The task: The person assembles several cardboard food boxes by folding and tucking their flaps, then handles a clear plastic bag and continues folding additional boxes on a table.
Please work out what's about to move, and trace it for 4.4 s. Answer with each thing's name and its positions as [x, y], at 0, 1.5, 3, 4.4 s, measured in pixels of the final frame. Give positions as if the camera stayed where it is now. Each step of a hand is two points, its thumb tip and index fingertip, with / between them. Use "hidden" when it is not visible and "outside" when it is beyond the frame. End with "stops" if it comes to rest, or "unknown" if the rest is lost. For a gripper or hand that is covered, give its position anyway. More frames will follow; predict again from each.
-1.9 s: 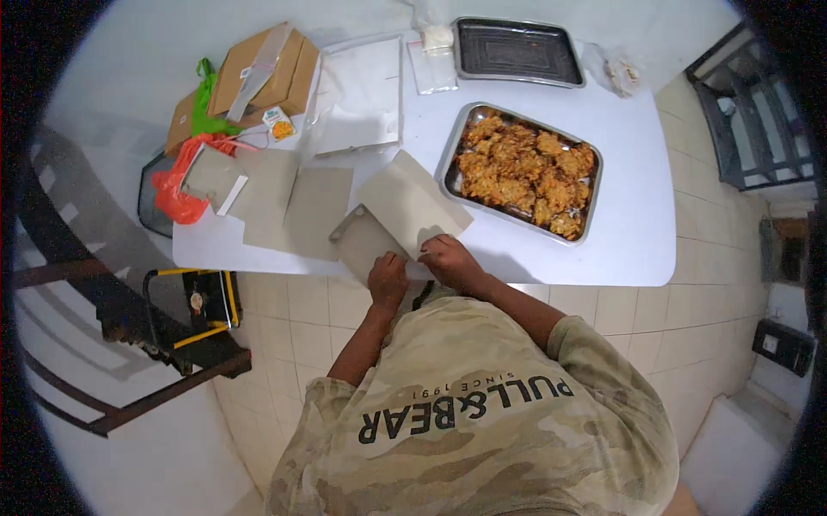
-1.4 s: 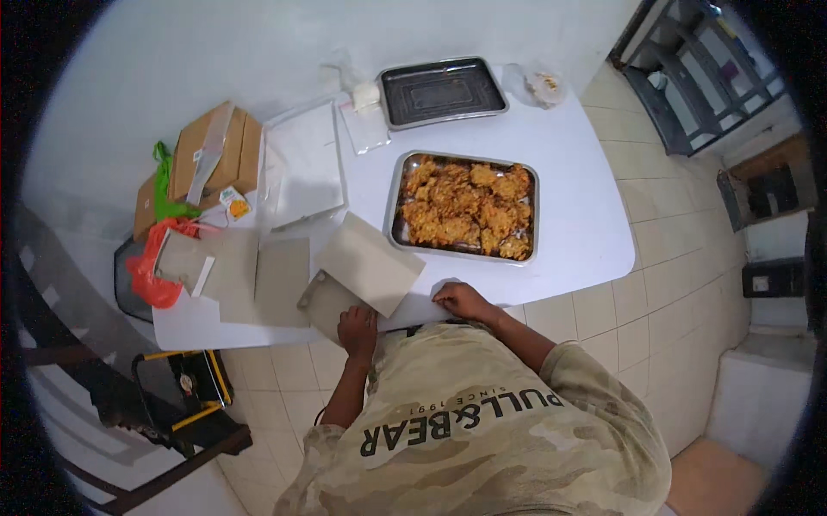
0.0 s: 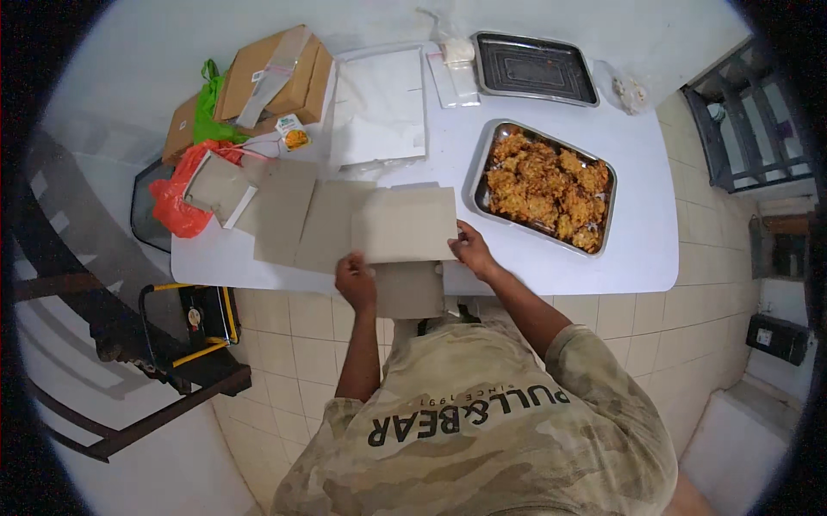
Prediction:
white and grey cardboard food box: [404, 248] [406, 247] [399, 241] [395, 203]
left hand: [359, 253]/[355, 254] [368, 233]/[369, 220] [362, 205]/[373, 216] [333, 163]/[355, 151]
right hand: [449, 243]/[451, 220] [434, 221]/[435, 210] [420, 196]/[421, 212] [420, 158]/[429, 159]

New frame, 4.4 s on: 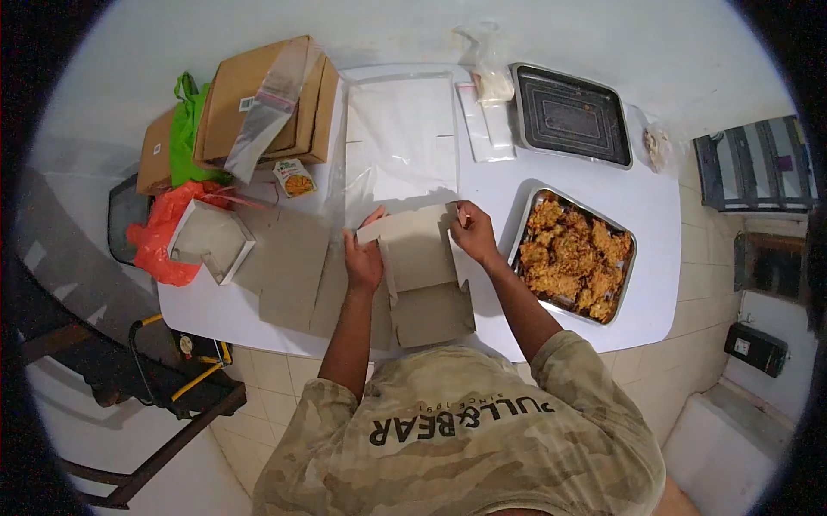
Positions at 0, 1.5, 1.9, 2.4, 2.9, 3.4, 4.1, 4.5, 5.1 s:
white and grey cardboard food box: [423, 273] [438, 302] [443, 300] [441, 292] [446, 292] [451, 294] [454, 299] stops
left hand: [352, 227]/[375, 208] [396, 276]/[410, 266] [416, 274]/[411, 256] [400, 275]/[404, 259] [398, 275]/[399, 258] [403, 277]/[407, 267] [403, 278]/[401, 272] [406, 252]/[406, 251] [412, 261]/[416, 262]
right hand: [448, 219]/[458, 221] [466, 273]/[453, 267] [447, 270]/[447, 253] [475, 271]/[475, 254] [480, 272]/[478, 243] [423, 260]/[407, 252] [427, 254]/[428, 242] [428, 264]/[435, 248] [429, 263]/[439, 230]

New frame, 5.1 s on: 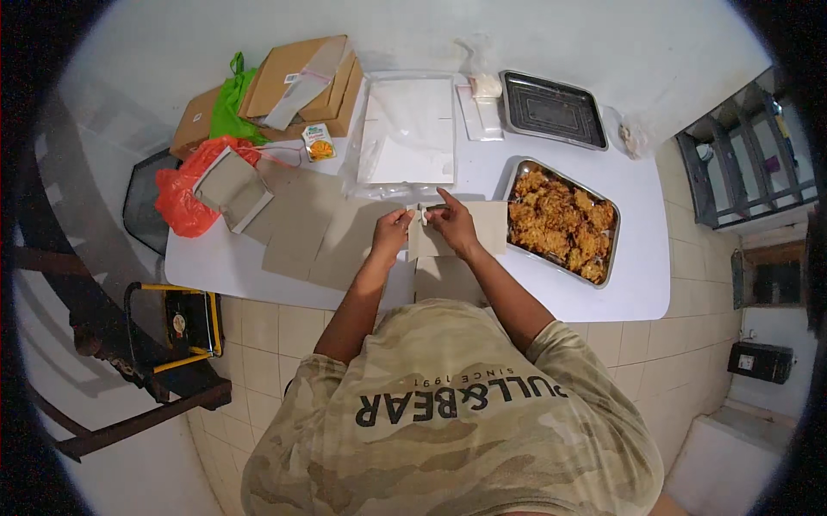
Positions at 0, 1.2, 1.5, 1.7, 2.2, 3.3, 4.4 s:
white and grey cardboard food box: [454, 252] [460, 252] [460, 252] [457, 252] [445, 255] [440, 268] [440, 275]
left hand: [413, 212]/[416, 217] [419, 219]/[416, 223] [417, 215]/[411, 215] [419, 216]/[410, 215] [398, 219]/[390, 216] [398, 233]/[390, 219] [447, 223]/[441, 232]
right hand: [427, 216]/[438, 191] [430, 217]/[435, 190] [428, 215]/[434, 189] [428, 217]/[433, 190] [484, 209]/[486, 197] [456, 218]/[457, 207] [460, 224]/[461, 228]

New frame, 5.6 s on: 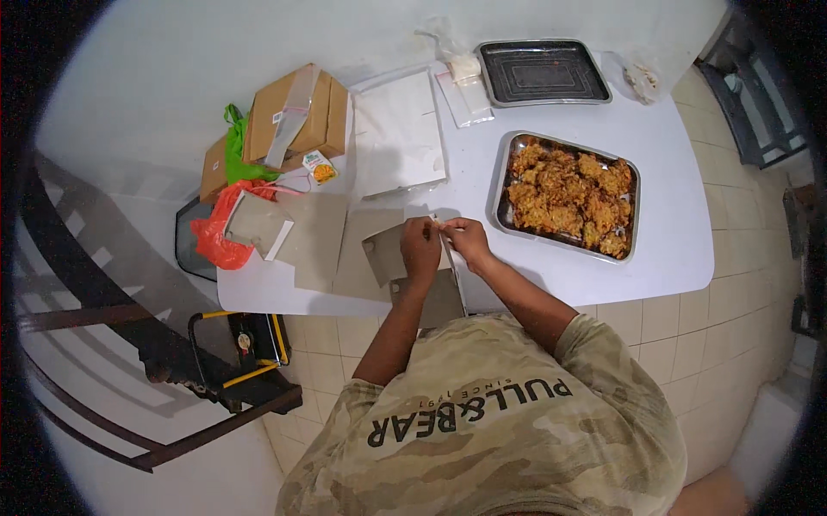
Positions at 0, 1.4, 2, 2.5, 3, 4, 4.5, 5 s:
white and grey cardboard food box: [413, 268] [416, 248] [418, 245] [422, 253] [432, 255] [441, 285] [439, 285] [429, 280]
left hand: [433, 224]/[429, 225] [458, 286]/[458, 280] [455, 286]/[458, 279] [465, 286]/[466, 282] [446, 256]/[435, 245] [395, 277]/[410, 263] [391, 282]/[392, 262] [386, 275]/[405, 280]
right hand: [442, 229]/[442, 229] [472, 287]/[469, 276] [472, 282]/[468, 276] [478, 286]/[479, 260] [469, 264]/[478, 233] [492, 280]/[473, 263] [488, 292]/[479, 268] [474, 306]/[464, 275]

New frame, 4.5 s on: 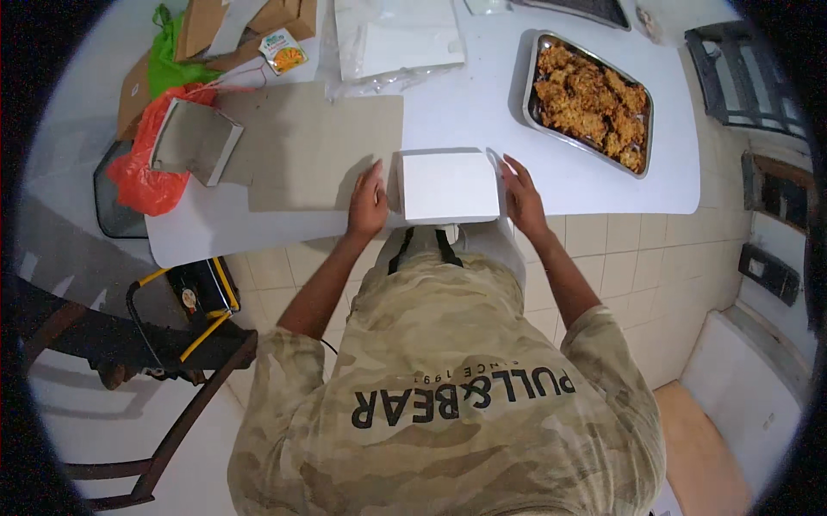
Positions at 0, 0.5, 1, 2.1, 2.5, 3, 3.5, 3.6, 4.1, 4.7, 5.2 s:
white and grey cardboard food box: [448, 187] [440, 180] [448, 155] [451, 151] [452, 149] [448, 156] [445, 145] [446, 142] [440, 117] stops
clear plastic bag with red strip: [235, 23] [235, 23] [235, 23] outside outside [262, 6] [216, 0] [215, 2] [331, 102] [352, 174] [349, 169]
clear plastic liner sheet: hidden hidden hidden hidden hidden hidden hidden hidden hidden [380, 92] [399, 52]
left hand: [382, 188]/[384, 162] [377, 179]/[396, 184] [408, 189]/[398, 168] [240, 54]/[241, 52] [238, 22]/[220, 25] outside outside outside [332, 62]/[337, 64] [355, 146]/[357, 142] [352, 135]/[353, 136]
right hand: [504, 194]/[497, 167] [494, 210]/[486, 174] [502, 151]/[501, 133] [492, 137]/[488, 140] [491, 136]/[488, 141] [488, 137]/[485, 141] [486, 133]/[484, 138] [485, 130]/[486, 132] [424, 13]/outside [403, 60]/[399, 56] [440, 10]/[443, 12]

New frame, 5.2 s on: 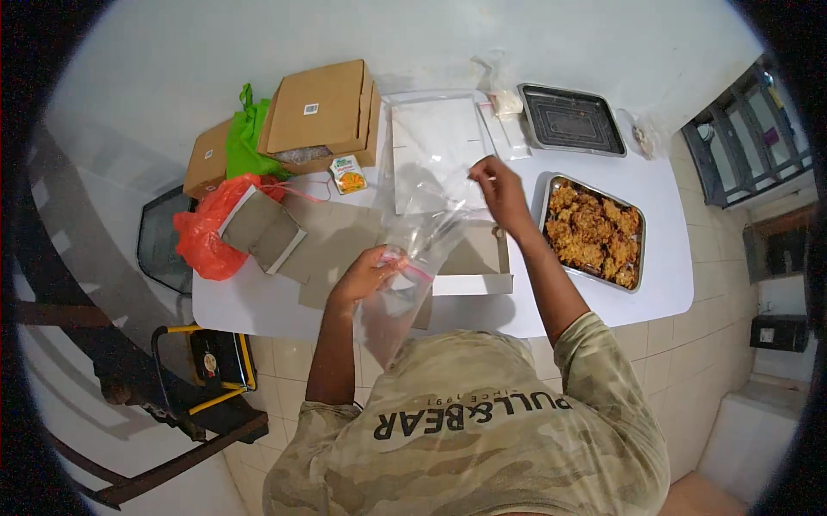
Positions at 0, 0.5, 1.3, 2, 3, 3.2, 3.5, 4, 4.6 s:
white and grey cardboard food box: [470, 258] [470, 258] [470, 258] [468, 262] [478, 255] [474, 254] [468, 270] [475, 294] [473, 292]
clear plastic bag with red strip: [398, 292] [361, 293] [364, 279] stops
clear plastic liner sheet: [446, 206] [470, 239] [464, 249] [466, 261] [467, 264] [462, 263] [461, 270] [470, 302] [458, 297]
left hand: [403, 265]/[402, 266] [356, 280]/[351, 280] [426, 247]/[427, 243] [462, 272]/[482, 255] [453, 250]/[466, 238] [431, 249]/[435, 236] [427, 271]/[421, 264] [430, 284]/[431, 266] [437, 278]/[427, 263]
right hand: [476, 172]/[478, 173] [510, 219]/[510, 223] [501, 241]/[502, 244] [496, 257]/[507, 240] [498, 261]/[503, 255] [496, 263]/[502, 253] [500, 262]/[502, 254] [517, 280]/[513, 260] [469, 302]/[474, 285]

